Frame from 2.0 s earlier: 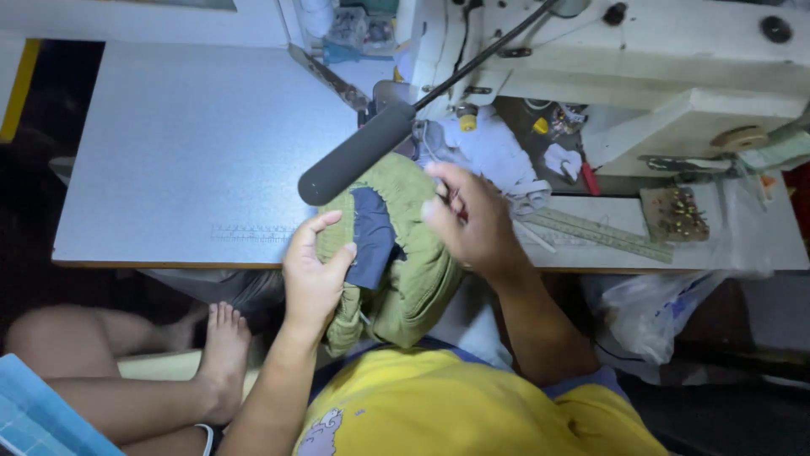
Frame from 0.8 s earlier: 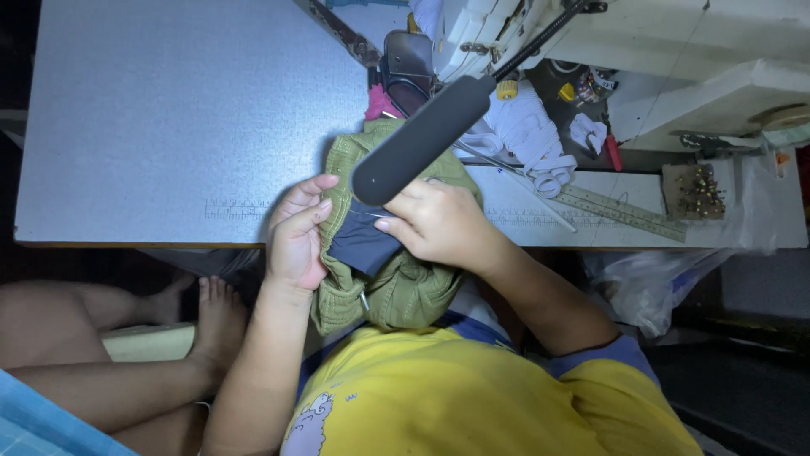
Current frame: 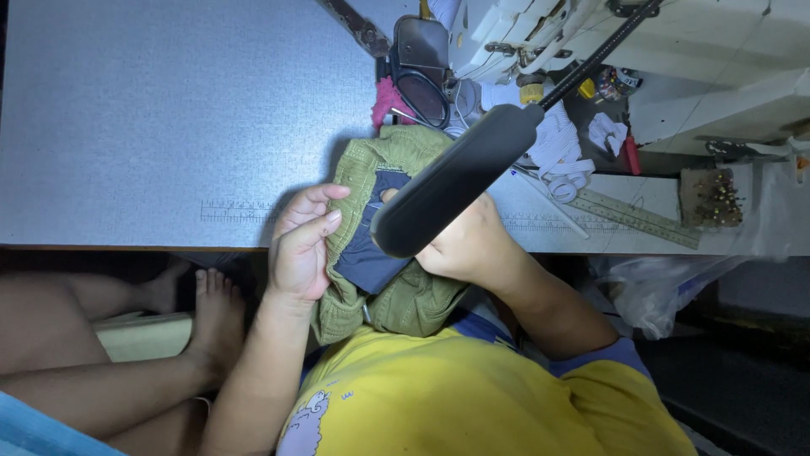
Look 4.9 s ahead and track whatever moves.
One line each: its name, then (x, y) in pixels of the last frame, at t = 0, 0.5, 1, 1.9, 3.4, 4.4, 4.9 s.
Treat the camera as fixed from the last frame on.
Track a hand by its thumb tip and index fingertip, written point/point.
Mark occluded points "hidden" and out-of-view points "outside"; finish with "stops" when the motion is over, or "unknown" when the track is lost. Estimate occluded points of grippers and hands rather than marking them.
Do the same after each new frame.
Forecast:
left hand: (343, 220)/(349, 192) (344, 221)/(350, 191) (343, 221)/(348, 193) (368, 228)/(349, 194) (366, 210)/(357, 208) (354, 223)/(349, 204) (345, 219)/(342, 218)
right hand: (402, 223)/(418, 227) (398, 218)/(413, 221) (399, 218)/(413, 219) (385, 212)/(401, 211) (406, 258)/(380, 249) (414, 266)/(394, 254) (406, 239)/(403, 197)

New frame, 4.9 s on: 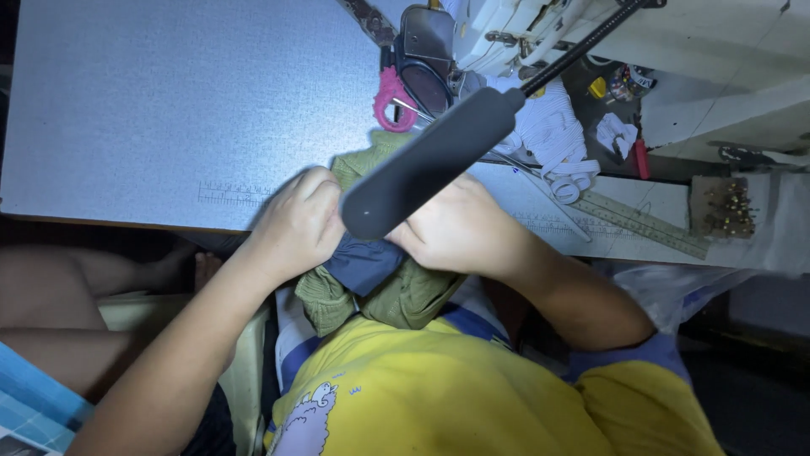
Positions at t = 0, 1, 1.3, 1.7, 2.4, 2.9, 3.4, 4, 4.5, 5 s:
olive green shorts with navy lining: (380, 251) (364, 249) (367, 247) (369, 246) (380, 244) (378, 250) (389, 266) (383, 308) (392, 307) (384, 286)
red thread snips: hidden hidden hidden hidden hidden hidden (424, 173) (425, 170) (433, 169) (467, 157)
left hand: (336, 210)/(333, 208) (340, 206)/(335, 209) (338, 207)/(335, 209) (339, 206)/(337, 208) (353, 217)/(336, 201) (260, 288)/(245, 262) (363, 323)/(319, 270) (280, 441)/(266, 389) (385, 311)/(317, 248) (268, 233)/(267, 185)
right hand: (393, 232)/(393, 190) (355, 201)/(377, 203) (352, 199)/(376, 202) (354, 201)/(375, 203) (377, 188)/(388, 187) (394, 188)/(398, 174) (397, 187)/(405, 154) (433, 176)/(412, 142) (441, 163)/(427, 150) (472, 161)/(456, 146)

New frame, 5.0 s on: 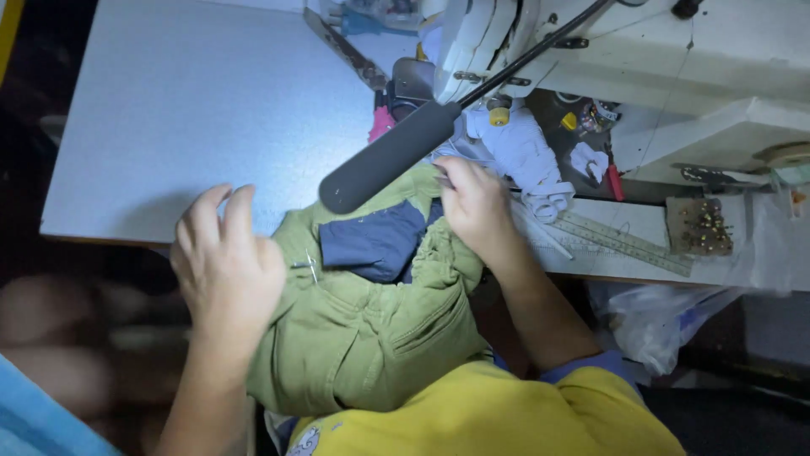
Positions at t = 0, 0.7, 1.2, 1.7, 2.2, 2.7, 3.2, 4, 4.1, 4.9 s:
olive green shorts with navy lining: (370, 294) (369, 289) (374, 286) (372, 290) (373, 287) (373, 285) (375, 283) (391, 290) (389, 293) (385, 294)
red thread snips: (442, 177) (416, 207) (393, 246) (400, 222) (396, 216) hidden hidden (478, 195) (477, 195) (470, 191)
long thin metal rod: (478, 180) (478, 180) (478, 180) (478, 180) (478, 180) (478, 180) (478, 180) (478, 180) (478, 180) (467, 157)
left hand: (265, 240)/(265, 198) (374, 222)/(351, 171) (345, 163)/(345, 152) (372, 226)/(367, 184) (352, 202)/(348, 175) (359, 210)/(355, 185) (377, 228)/(362, 187) (379, 231)/(374, 188) (378, 231)/(372, 188) (367, 224)/(354, 173)
right hand: (446, 181)/(432, 168) (407, 214)/(399, 203) (377, 251)/(375, 237) (406, 235)/(384, 234) (403, 214)/(387, 238) (392, 219)/(398, 258) (395, 215)/(399, 258) (472, 213)/(474, 192) (471, 204)/(476, 187) (472, 158)/(463, 150)

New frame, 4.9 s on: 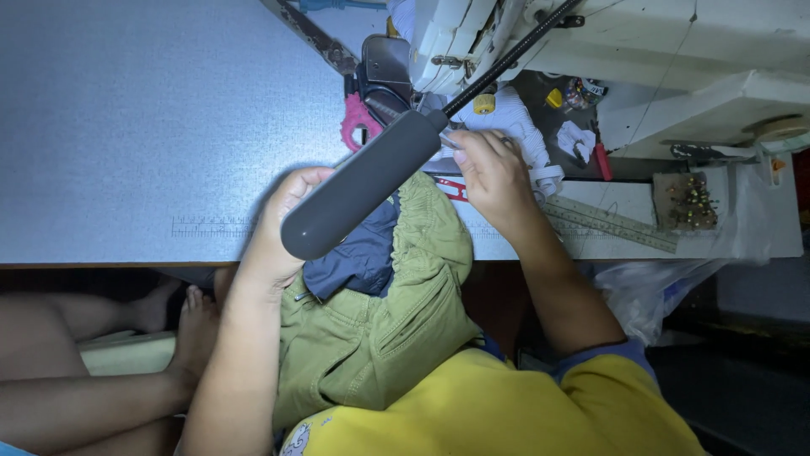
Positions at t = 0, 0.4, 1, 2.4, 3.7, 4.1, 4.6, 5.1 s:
long thin metal rod: (453, 147) (434, 177) (426, 167) (399, 231) (412, 237) (443, 225) (483, 199) (495, 148)
left hand: (349, 228)/(330, 172) (344, 221)/(329, 169) (344, 224)/(328, 171) (359, 225)/(329, 173) (365, 207)/(357, 178) (350, 201)/(351, 177) (344, 202)/(352, 184) (342, 220)/(350, 213)
right hand: (458, 148)/(448, 139) (467, 132)/(454, 120) (445, 179)/(434, 170) (416, 235)/(397, 231) (416, 244)/(394, 243) (414, 221)/(391, 209) (436, 202)/(411, 189) (425, 176)/(420, 189)

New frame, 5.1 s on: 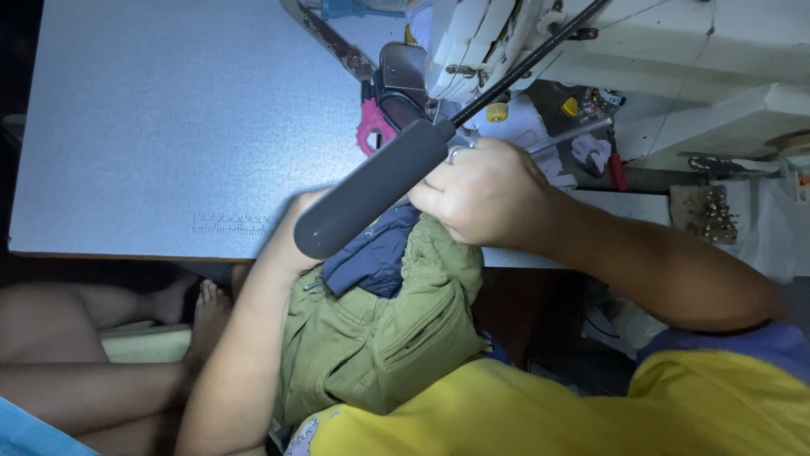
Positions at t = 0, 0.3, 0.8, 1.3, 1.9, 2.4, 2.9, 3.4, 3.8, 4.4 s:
red thread snips: (474, 199) (474, 199) (474, 199) (474, 199) (474, 199) (474, 199) (460, 198) (467, 188) (458, 189) (409, 225)
long thin metal rod: (506, 162) (483, 170) (493, 204) (510, 162) (456, 204) (554, 193) hidden hidden hidden hidden
left hand: (356, 225)/(363, 218) (356, 223)/(360, 209) (397, 237)/(344, 186) (370, 226)/(359, 191) (356, 257)/(355, 208) (341, 221)/(341, 192) (344, 214)/(342, 186) (346, 213)/(342, 185) (358, 223)/(345, 187) (361, 222)/(352, 195)
right hand: (437, 186)/(433, 199) (435, 206)/(457, 207) (453, 208)/(414, 187) (428, 190)/(423, 206) (409, 214)/(410, 226) (509, 180)/(488, 174) (472, 201)/(466, 195) (489, 182)/(475, 184) (470, 178)/(452, 173) (396, 221)/(418, 228)

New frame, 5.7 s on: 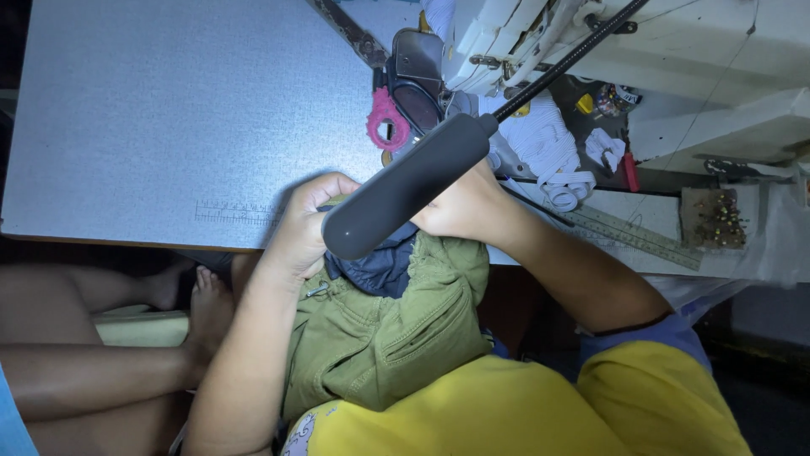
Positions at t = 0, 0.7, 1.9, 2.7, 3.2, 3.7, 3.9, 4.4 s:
long thin metal rod: hidden hidden hidden hidden (457, 242) (446, 240) (481, 245) (520, 220)
left hand: (365, 213)/(366, 198) (368, 215)/(363, 204) (349, 211)/(334, 182) (344, 194)/(330, 173) (349, 205)/(337, 182) (349, 225)/(342, 189) (336, 199)/(350, 197) (340, 190)/(357, 187)
right hand: (447, 191)/(462, 197) (422, 191)/(425, 184) (494, 185)/(494, 165) (500, 176)/(490, 167) (462, 248)/(426, 222) (454, 247)/(426, 222) (483, 247)/(437, 217) (429, 214)/(411, 194)

